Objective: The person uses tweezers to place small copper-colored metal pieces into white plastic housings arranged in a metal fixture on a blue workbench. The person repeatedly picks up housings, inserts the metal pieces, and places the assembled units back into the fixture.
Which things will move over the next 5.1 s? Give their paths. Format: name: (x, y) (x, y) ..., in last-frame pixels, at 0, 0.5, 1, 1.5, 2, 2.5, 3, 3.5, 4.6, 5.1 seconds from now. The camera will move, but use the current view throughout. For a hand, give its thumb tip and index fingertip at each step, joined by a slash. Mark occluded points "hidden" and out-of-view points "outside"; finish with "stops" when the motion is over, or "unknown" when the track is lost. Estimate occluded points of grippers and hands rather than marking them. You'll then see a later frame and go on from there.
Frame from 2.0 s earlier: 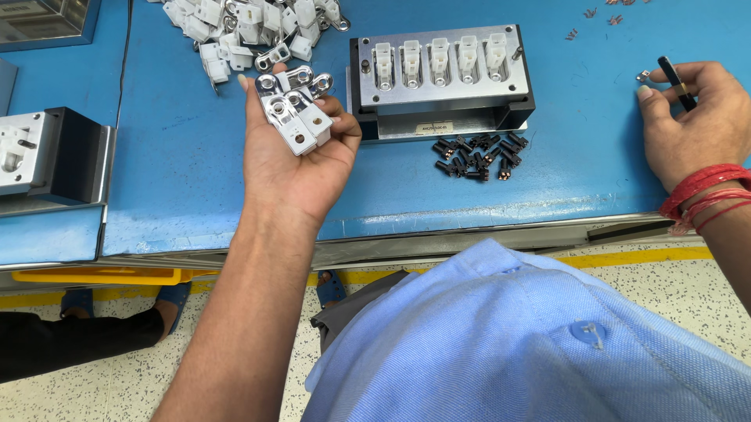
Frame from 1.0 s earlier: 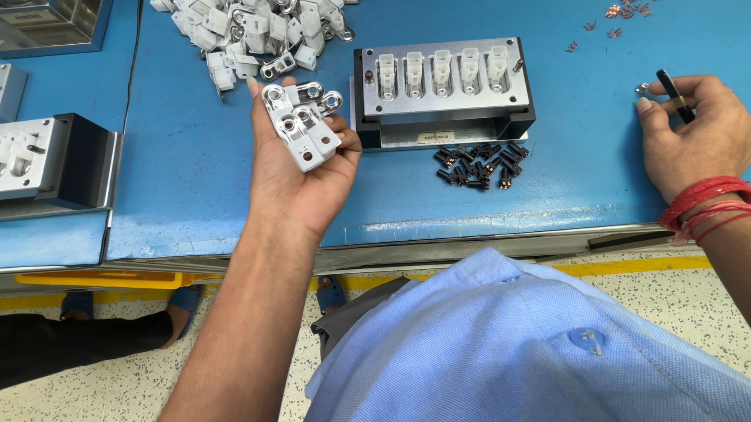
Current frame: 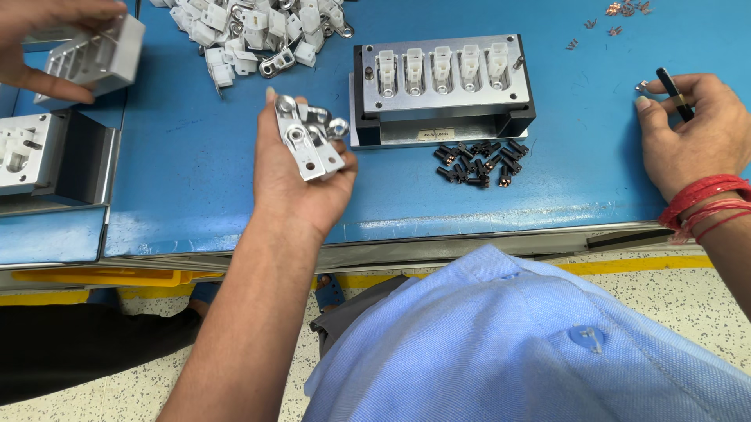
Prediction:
five-slot metal fixture plate: (444, 75) (444, 75) (444, 75) (444, 75) (444, 75) (444, 75) (444, 75) (441, 72) (229, 106) (28, 137)
five-slot metal fixture plate: (92, 61) (92, 61) (92, 61) (92, 61) (92, 61) (92, 61) (92, 61) (92, 61) (92, 61) (142, 26)
handful of white plastic housings: (310, 137) (280, 106) (300, 127) (291, 112) (302, 126) (285, 84) (306, 124) stops
left hand: (270, 90)/(302, 105) (247, 38)/(263, 87) (326, 118)/(303, 120) (322, 98)/(297, 106) (332, 117)/(312, 119) (318, 65)/(293, 75) (337, 96)/(318, 93) (422, 78)/(419, 88) (121, 122)/(68, 11) (183, 98)/outside
right hand: (645, 104)/(662, 96) (647, 104)/(666, 95) (646, 104)/(662, 95) (643, 102)/(660, 94) (644, 103)/(661, 95) (644, 104)/(658, 97) (641, 114)/(653, 111) (638, 117)/(645, 119) (637, 116)/(652, 111) (638, 115)/(654, 108)

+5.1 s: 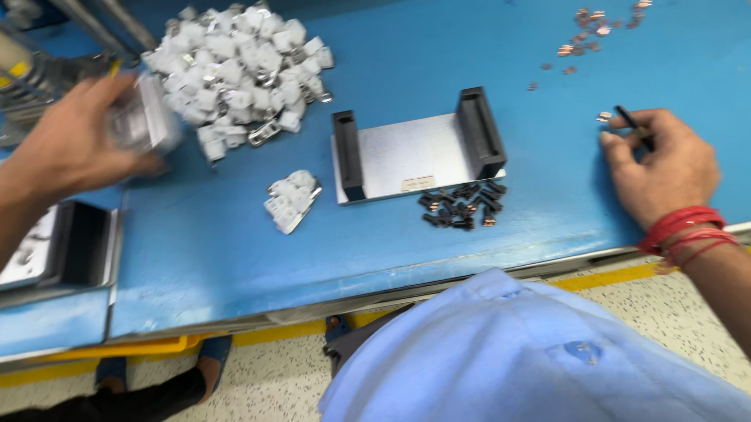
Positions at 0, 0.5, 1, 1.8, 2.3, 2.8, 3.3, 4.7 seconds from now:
black tweezers: (635, 128) (632, 128) (531, 211) (518, 198) (514, 139) (565, 132) (539, 126) (501, 160)
five-slot metal fixture plate: (138, 117) (420, 132) stops
white plastic housing with metal lug: hidden hidden hidden (350, 193) (439, 170) (440, 177) (367, 125) (366, 132)
left hand: (179, 171)/(152, 74) (439, 180)/(450, 82) (323, 181)/(302, 142) (361, 209)/(344, 193) (461, 175)/(453, 146) (458, 191)/(456, 166) (383, 137)/(360, 107) (456, 193)/(450, 166)
right hand: (607, 139)/(621, 130) (606, 139)/(615, 131) (500, 233)/(503, 207) (491, 222)/(501, 228) (480, 158)/(484, 166) (520, 160)/(526, 136) (506, 153)/(498, 132) (484, 185)/(478, 183)

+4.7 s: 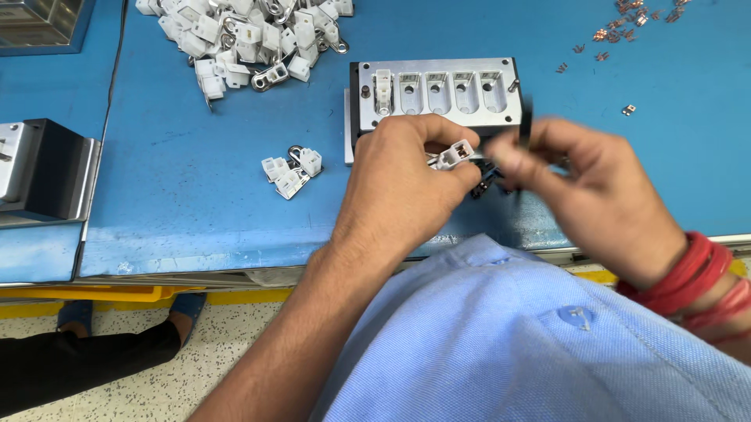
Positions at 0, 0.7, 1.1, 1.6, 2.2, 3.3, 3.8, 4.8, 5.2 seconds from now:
black tweezers: (524, 138) (627, 89) (642, 116) (536, 183) (507, 140) (642, 76) (581, 148) (552, 136) (626, 131)
white plastic housing with metal lug: (453, 155) (425, 97) (411, 89) stops
white plastic housing with metal lug: hidden hidden hidden (316, 176) (448, 161) (444, 75) (438, 88) stops
white plastic housing with metal lug: hidden hidden hidden hidden (307, 160) (307, 160) (307, 160) (472, 149) (465, 161)
left hand: (472, 167)/(469, 139) (434, 119)/(428, 83) (373, 107)/(354, 62) (322, 203)/(333, 161) (462, 178)/(452, 150) (454, 92)/(439, 55) (326, 160)/(287, 139) (490, 167)/(490, 138) (480, 185)/(479, 156)
right hand: (503, 162)/(495, 160) (559, 111)/(576, 88) (606, 128)/(590, 118) (506, 203)/(519, 191) (483, 165)/(491, 167) (574, 93)/(590, 66) (562, 168)/(546, 155) (528, 149)/(517, 146) (572, 143)/(590, 123)

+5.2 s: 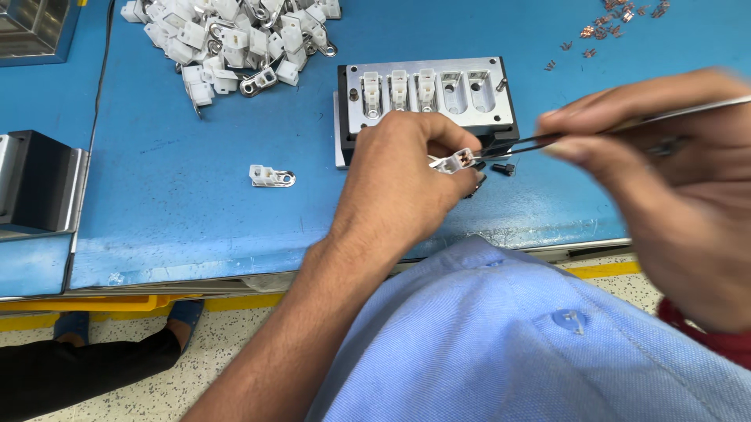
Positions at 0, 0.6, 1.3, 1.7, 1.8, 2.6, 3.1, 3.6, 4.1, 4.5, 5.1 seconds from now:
black tweezers: (610, 129) (626, 94) (551, 167) (526, 121) (537, 114) (567, 155) (544, 99) (562, 137) (586, 167) (575, 169) (574, 173)
white plastic housing with metal lug: (454, 162) (455, 79) (453, 89) stops
white plastic housing with metal lug: (271, 177) (271, 177) (284, 162) (451, 154) (454, 158) (452, 174) (500, 109) (480, 88) stops
left hand: (471, 185)/(469, 156) (471, 90)/(448, 51) (303, 168)/(277, 151) (468, 168)/(482, 125) (473, 166)/(486, 129) (463, 195)/(473, 159) (490, 171)/(466, 116) (415, 182)/(416, 159) (449, 199)/(443, 167) (487, 149)/(474, 147) (426, 211)/(412, 177)
right hand: (559, 141)/(576, 122) (586, 100)/(600, 79) (513, 175)/(520, 159) (488, 145)/(493, 135) (500, 138)/(502, 141) (524, 159)/(535, 135) (495, 123)/(514, 89) (523, 151)/(538, 125) (554, 171)/(562, 162) (543, 168)/(554, 166) (544, 174)/(552, 169)

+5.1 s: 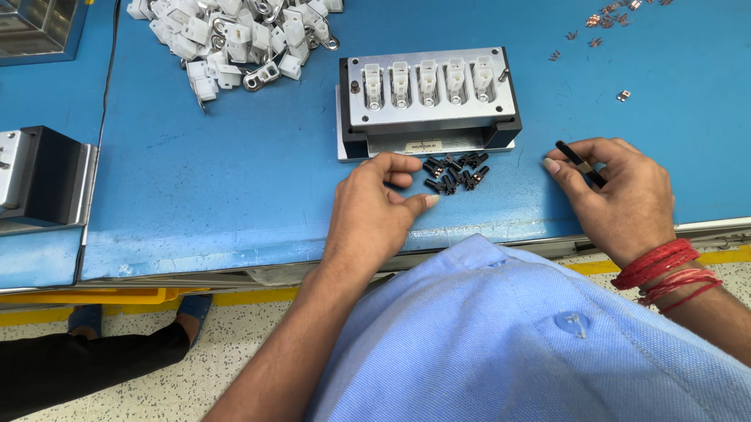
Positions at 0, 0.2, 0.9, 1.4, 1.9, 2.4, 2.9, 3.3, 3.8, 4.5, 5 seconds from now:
black tweezers: (582, 165) (583, 166) (581, 166) (582, 171) (604, 180) (632, 183) (601, 194) (576, 192) (568, 190) stops
five-slot metal fixture plate: (429, 87) (429, 87) (429, 87) (429, 87) (429, 87) (429, 87) (429, 87) (429, 87) (429, 87) (429, 87) (432, 105)
five-slot metal fixture plate: hidden hidden hidden hidden outside outside (57, 9) (250, 124) (285, 150) (270, 148) (270, 148)
left hand: (430, 204)/(416, 171) (434, 204)/(419, 172) (420, 140)/(413, 142) (288, 120)/(293, 124) (29, 55)/(26, 69) (48, 87)/(39, 103) outside/(36, 28) (266, 109)/(254, 131) (358, 154)/(329, 155) (386, 154)/(367, 159) (461, 114)/(461, 117)
right hand: (550, 167)/(559, 161) (550, 167)/(559, 162) (549, 167)/(559, 166) (553, 166)/(565, 165) (580, 164)/(593, 172) (616, 176)/(626, 181) (583, 191)/(591, 197) (553, 189)/(559, 188) (543, 183)/(549, 174) stops

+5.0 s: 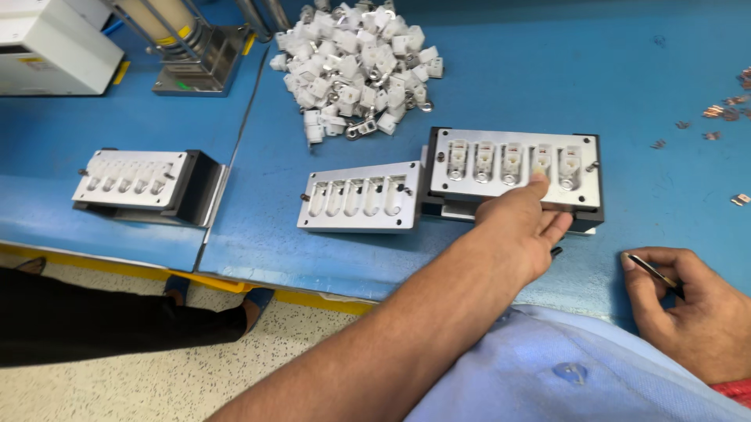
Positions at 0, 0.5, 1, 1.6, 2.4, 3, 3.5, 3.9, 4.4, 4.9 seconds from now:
black tweezers: (657, 275) (652, 272) hidden hidden hidden hidden outside outside outside (706, 341)
five-slot metal fixture plate: (514, 168) (514, 167) (507, 144) (93, 185) (118, 181) (78, 174) hidden hidden hidden hidden
five-slot metal fixture plate: (359, 198) (359, 198) (359, 198) (359, 198) (359, 198) (359, 198) (404, 204) (521, 178) (512, 174) (512, 174)
left hand: (544, 179)/(543, 181) (541, 180)/(538, 186) (515, 157)/(516, 155) (77, 203)/(100, 198) (98, 196)/(123, 201) (46, 180)/(52, 168) (393, 255)/(422, 161) (504, 239)/(538, 132) (529, 169)/(526, 111) (444, 105)/(441, 79)
right hand: (630, 263)/(639, 259) (628, 265)/(637, 264) (655, 258)/(665, 256) (631, 235)/(640, 234) (495, 173)/(508, 175) (547, 174)/(560, 176) outside outside outside (684, 291)/(671, 285)

